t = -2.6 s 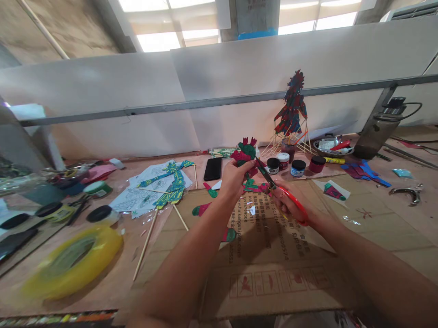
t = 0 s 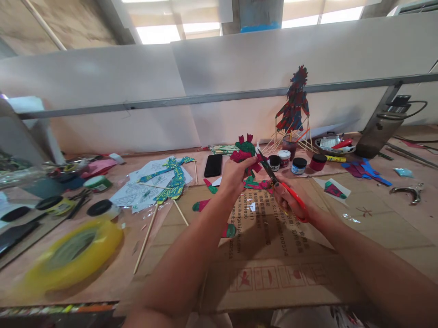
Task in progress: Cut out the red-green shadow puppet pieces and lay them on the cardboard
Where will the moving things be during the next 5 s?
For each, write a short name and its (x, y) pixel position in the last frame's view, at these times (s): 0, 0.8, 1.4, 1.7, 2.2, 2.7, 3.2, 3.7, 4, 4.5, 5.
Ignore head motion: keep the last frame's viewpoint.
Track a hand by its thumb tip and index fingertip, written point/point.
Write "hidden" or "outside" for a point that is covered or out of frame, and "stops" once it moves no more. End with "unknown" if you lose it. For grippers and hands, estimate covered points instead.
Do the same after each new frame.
red-green puppet piece with spiky crest: (246, 152) (249, 148) (249, 148) (249, 148) (247, 150) (248, 148) (249, 148) (250, 156) (256, 156) (256, 164) (263, 173)
left hand: (261, 157)/(253, 157) (262, 154)/(252, 156) (263, 155)/(252, 156) (262, 154)/(252, 156) (260, 155)/(251, 157) (261, 154)/(251, 158) (263, 155)/(253, 157) (263, 159)/(256, 160) (257, 153)/(253, 157) (256, 155)/(247, 143) (264, 161)/(260, 166)
right hand: (268, 186)/(274, 192) (268, 187)/(270, 192) (268, 186)/(270, 192) (268, 186)/(268, 193) (268, 185)/(267, 190) (267, 188)/(266, 191) (267, 187)/(273, 192) (270, 185)/(266, 185) (272, 184)/(269, 181) unknown

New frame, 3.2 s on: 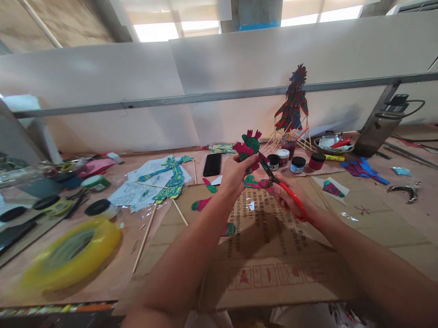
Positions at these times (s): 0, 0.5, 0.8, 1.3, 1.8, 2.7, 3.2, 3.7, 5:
red-green puppet piece with spiky crest: (248, 148) (249, 155) (255, 156) (255, 163) (262, 172) (267, 174) (265, 176) (266, 175) (259, 175)
left hand: (262, 154)/(252, 157) (262, 158)/(255, 159) (255, 152)/(252, 156) (255, 154)/(246, 142) (262, 161)/(259, 165) (266, 161)/(263, 168) (265, 160)/(262, 169) (265, 160)/(262, 169) (260, 167)/(253, 162)
right hand: (266, 186)/(272, 191) (268, 184)/(265, 184) (271, 183)/(268, 180) unknown

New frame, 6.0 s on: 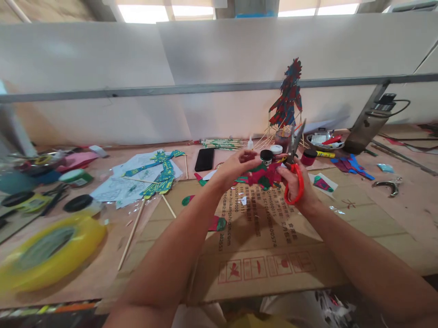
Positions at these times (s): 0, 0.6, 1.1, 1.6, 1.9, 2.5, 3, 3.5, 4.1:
red-green puppet piece with spiky crest: (265, 175) (266, 166) (239, 145) stops
scissors with red and yellow handles: hidden (297, 163) (275, 172) (274, 173) (273, 173) (272, 174) stops
left hand: (264, 163)/(258, 159) (267, 162)/(259, 163) (242, 146)/(236, 147) (245, 147)/(239, 147) (242, 146)/(237, 147) (240, 148)/(235, 147) (237, 150)/(236, 148) (238, 150)/(237, 148) (242, 151)/(239, 149)

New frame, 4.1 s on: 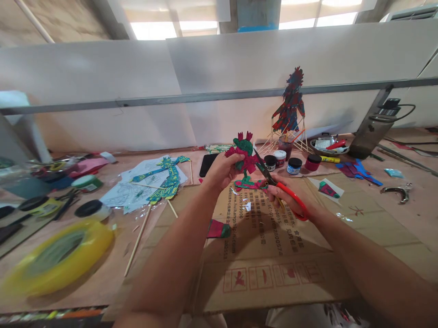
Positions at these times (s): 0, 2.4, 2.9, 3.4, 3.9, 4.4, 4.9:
red-green puppet piece with spiky crest: (244, 154) (251, 158) (252, 167) (258, 177) (260, 179) stops
left hand: (247, 157)/(243, 156) (258, 164)/(251, 161) (252, 156)/(243, 143) (260, 164)/(254, 167) (265, 166)/(256, 171) stops
right hand: (264, 190)/(267, 192) (268, 185)/(265, 183) (268, 187)/(263, 187) unknown

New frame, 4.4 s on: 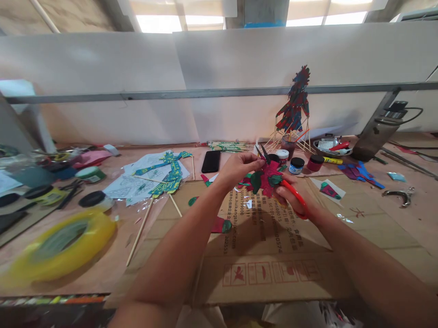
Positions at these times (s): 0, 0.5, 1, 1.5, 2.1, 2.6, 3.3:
right hand: (274, 191)/(282, 195) (274, 191)/(282, 194) (274, 190)/(281, 192) (273, 191)/(279, 191) (272, 190)/(278, 192) (272, 189)/(276, 193) (271, 188)/(269, 192)

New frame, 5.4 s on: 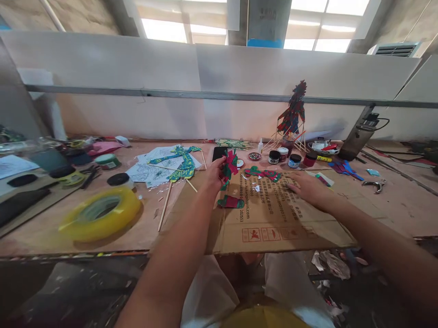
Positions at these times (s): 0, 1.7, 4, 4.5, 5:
red-green puppet piece with spiky crest: (230, 167) (229, 164) (230, 169) (241, 175) (245, 187)
scissors with red and yellow handles: (294, 185) (315, 190) stops
left hand: (227, 158)/(225, 161) (227, 158)/(225, 162) (230, 161)/(227, 166) (242, 166)/(234, 170) (250, 176)/(245, 178)
right hand: (286, 185)/(281, 183) (299, 231)/(302, 236) unknown

